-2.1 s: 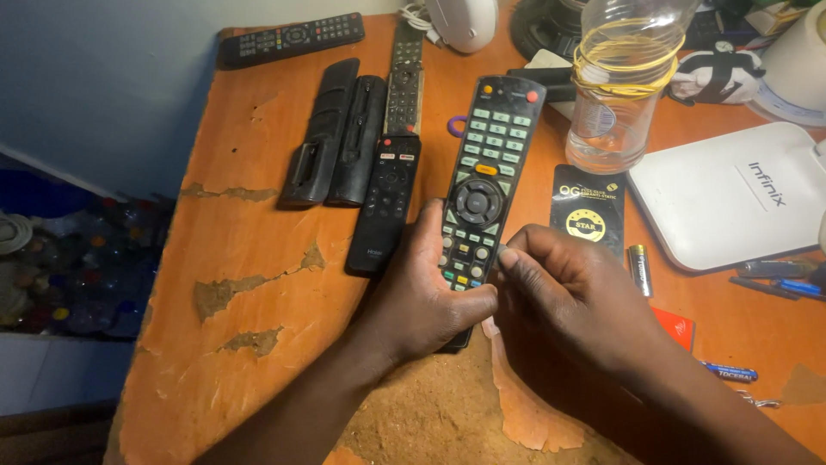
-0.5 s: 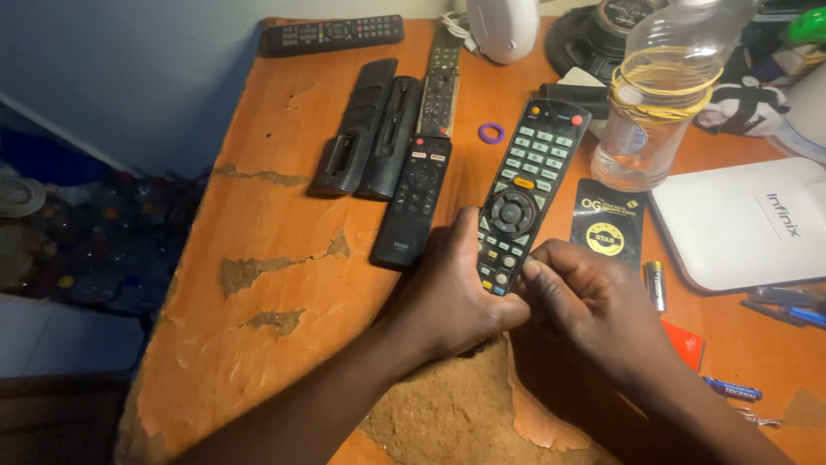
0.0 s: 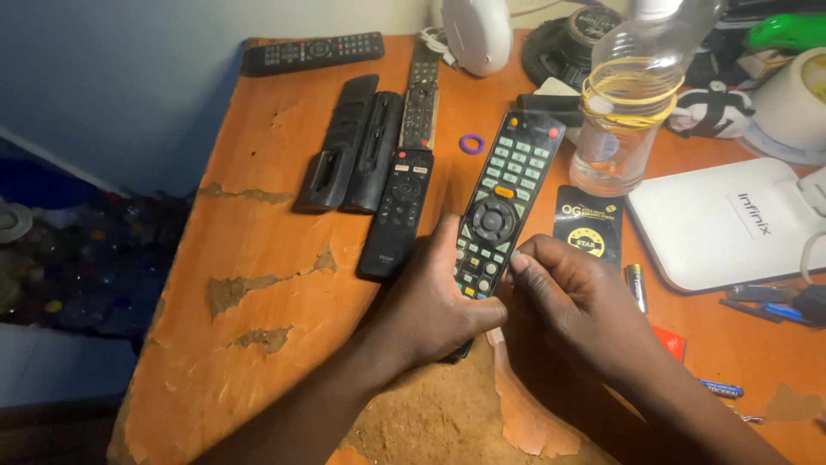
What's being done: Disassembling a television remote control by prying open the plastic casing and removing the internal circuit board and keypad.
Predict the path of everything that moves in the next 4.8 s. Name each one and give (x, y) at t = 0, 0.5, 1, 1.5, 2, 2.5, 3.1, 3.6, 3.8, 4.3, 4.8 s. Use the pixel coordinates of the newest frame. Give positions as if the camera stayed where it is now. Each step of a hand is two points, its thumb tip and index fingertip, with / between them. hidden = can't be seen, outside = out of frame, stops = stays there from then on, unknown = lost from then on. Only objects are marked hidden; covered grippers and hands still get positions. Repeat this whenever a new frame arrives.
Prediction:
black TV remote with pale green buttons: (490, 227) (507, 255) (475, 308) (480, 319) (480, 315) (474, 318) (466, 322) (462, 314) (469, 313) stops
left hand: (505, 299)/(490, 258) (508, 323)/(502, 273) (532, 302)/(515, 236) (531, 311)/(524, 247) (523, 321)/(525, 256) (526, 316)/(530, 257) (517, 321)/(520, 259) (506, 328)/(537, 262) (518, 324)/(532, 265) (518, 323)/(528, 269) (521, 313)/(515, 260)
right hand: (520, 259)/(524, 294) (580, 203)/(586, 254) (538, 241)/(547, 276) (552, 229)/(562, 271) (553, 228)/(562, 271) (557, 230)/(567, 284) (554, 228)/(548, 273) (549, 231)/(557, 283) (548, 235)/(542, 280) (546, 236)/(553, 292) (540, 240)/(538, 281)

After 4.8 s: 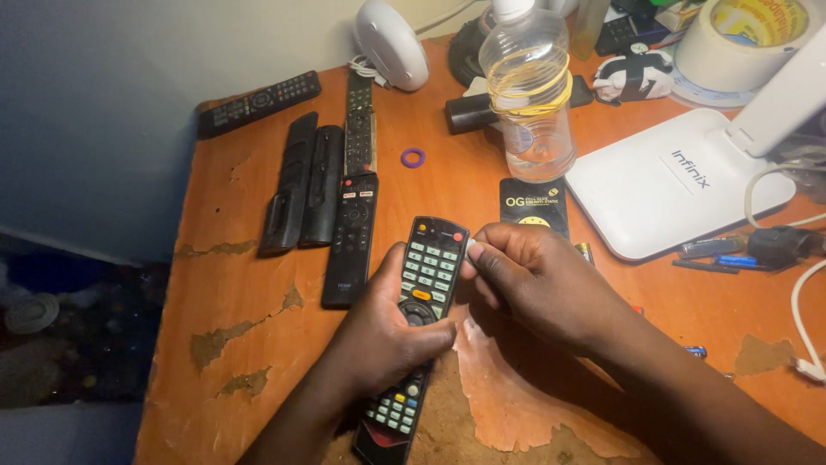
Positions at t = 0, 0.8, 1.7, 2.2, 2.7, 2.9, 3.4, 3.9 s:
right hand: (470, 245)/(475, 285) (475, 247)/(477, 282) (471, 250)/(479, 292) (473, 249)/(479, 293) (478, 248)/(485, 289) (469, 247)/(491, 295) (470, 246)/(481, 292) (480, 251)/(493, 283)

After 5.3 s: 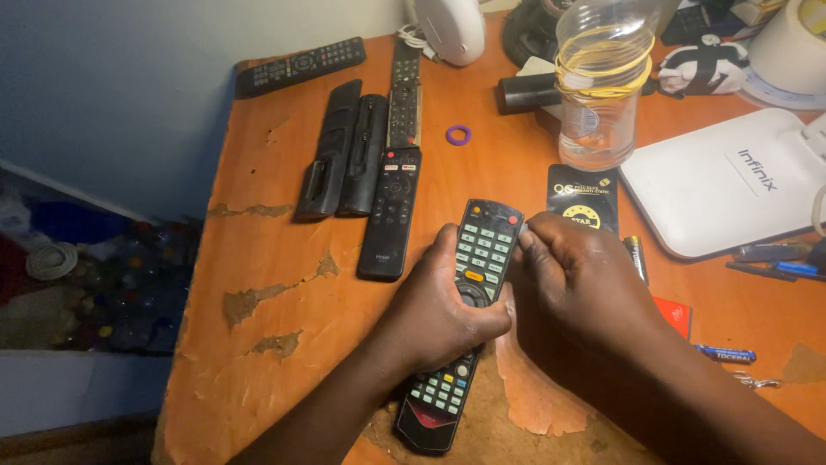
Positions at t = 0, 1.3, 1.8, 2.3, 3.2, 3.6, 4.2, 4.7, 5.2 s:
silver utility knife blade: (524, 231) (532, 226) (530, 224) (540, 222) (538, 225) (531, 227) (530, 226) (532, 224) (535, 220)
left hand: (508, 296)/(486, 267) (511, 304)/(490, 268) (514, 294)/(497, 263) (519, 315)/(485, 275) (505, 307)/(482, 272) (507, 297)/(484, 269) (513, 286)/(474, 270) (513, 299)/(479, 274) (531, 275)/(473, 269)
right hand: (527, 239)/(535, 271) (528, 228)/(532, 270) (529, 224)/(534, 265) (544, 231)/(534, 268) (542, 230)/(545, 271) (532, 225)/(544, 268) (533, 229)/(551, 271) (529, 223)/(535, 261) (538, 228)/(559, 266)

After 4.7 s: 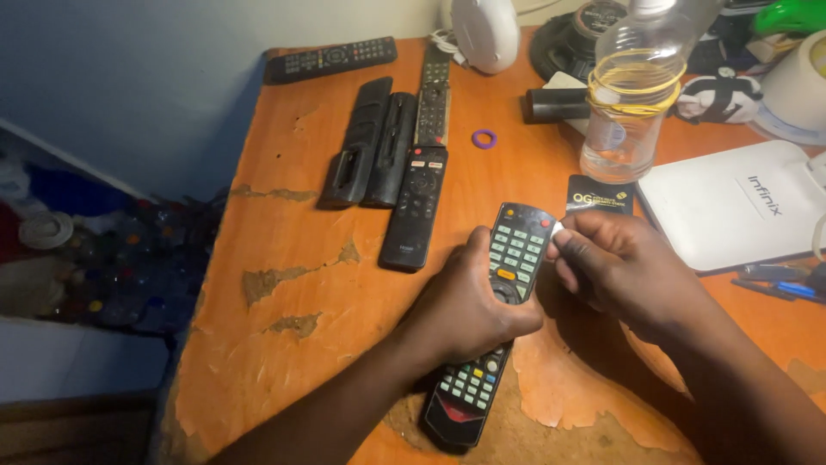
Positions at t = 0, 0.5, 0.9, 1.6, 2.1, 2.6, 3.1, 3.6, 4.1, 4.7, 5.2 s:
black TV remote with pale green buttons: (493, 318) (502, 322) (495, 310) (488, 301) (482, 293) (484, 283) (486, 280) (464, 264) (448, 249) (445, 243) (420, 242)
silver utility knife blade: (558, 230) (561, 227) (564, 224) (553, 237) (546, 245) (548, 242) (552, 245) (573, 247) stops
left hand: (543, 299)/(508, 273) (561, 277)/(500, 268) (533, 306)/(547, 249) (518, 303)/(530, 273) (482, 218)/(543, 238) (467, 199)/(535, 220) (463, 193)/(537, 212) (454, 182)/(483, 201) (444, 174)/(449, 194) (457, 173)/(440, 176) (415, 191)/(404, 180)
right hand: (556, 229)/(558, 266) (562, 235)/(579, 273) (571, 225)/(565, 254) (561, 239)/(555, 249) (561, 241)/(550, 224) (559, 248)/(546, 238) (551, 253)/(541, 252) (545, 266)/(529, 259) (496, 344)/(476, 330) (483, 342)/(456, 292) (468, 327)/(450, 284)

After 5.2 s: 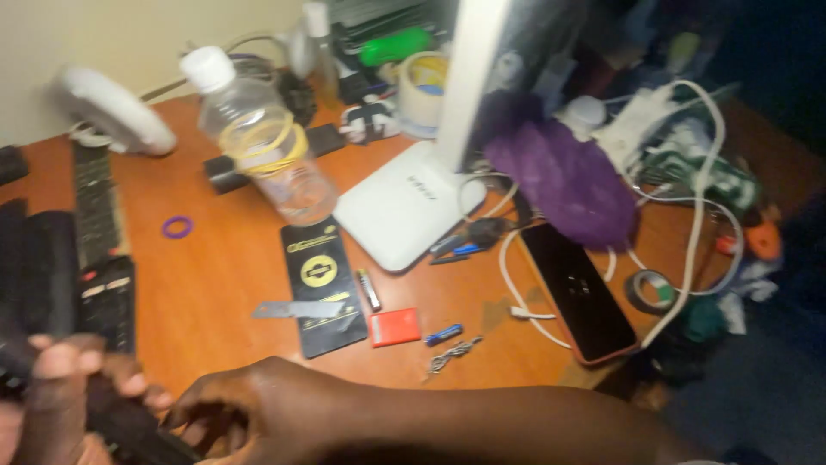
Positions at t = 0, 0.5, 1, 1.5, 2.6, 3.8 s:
black TV remote with pale green buttons: (97, 411) (129, 392) (118, 384) (113, 372) (132, 382) (138, 371)
left hand: (63, 357)/(50, 346) (105, 360)/(94, 329) (143, 351)/(110, 331) (132, 354)/(105, 322) (154, 352)/(120, 325) (136, 352)/(125, 321)
right hand: outside/(172, 428) (219, 448)/(193, 406) (212, 455)/(198, 413) (218, 447)/(195, 411) (209, 458)/(197, 414) (202, 438)/(169, 392)

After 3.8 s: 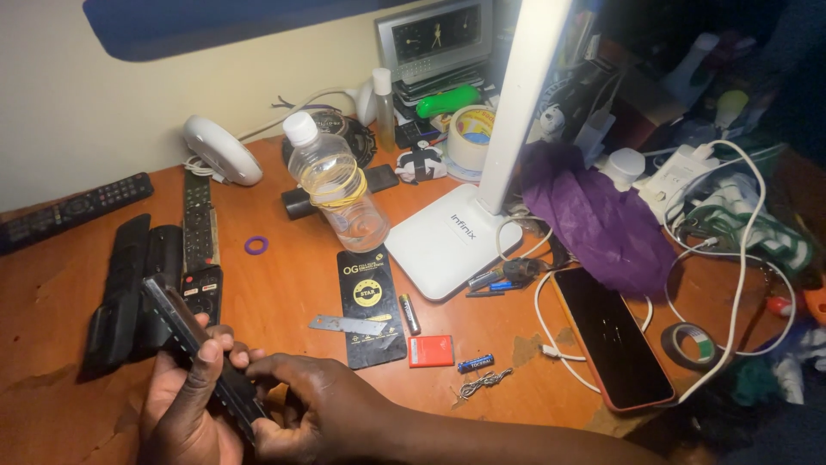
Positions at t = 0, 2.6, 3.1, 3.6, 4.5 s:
black TV remote with pale green buttons: (213, 364) (233, 387) (225, 389) (201, 414) (188, 420)
left hand: (212, 349)/(203, 321) (236, 344)/(236, 338) (210, 341)/(225, 347) (181, 361)/(205, 359) (195, 383)/(192, 368)

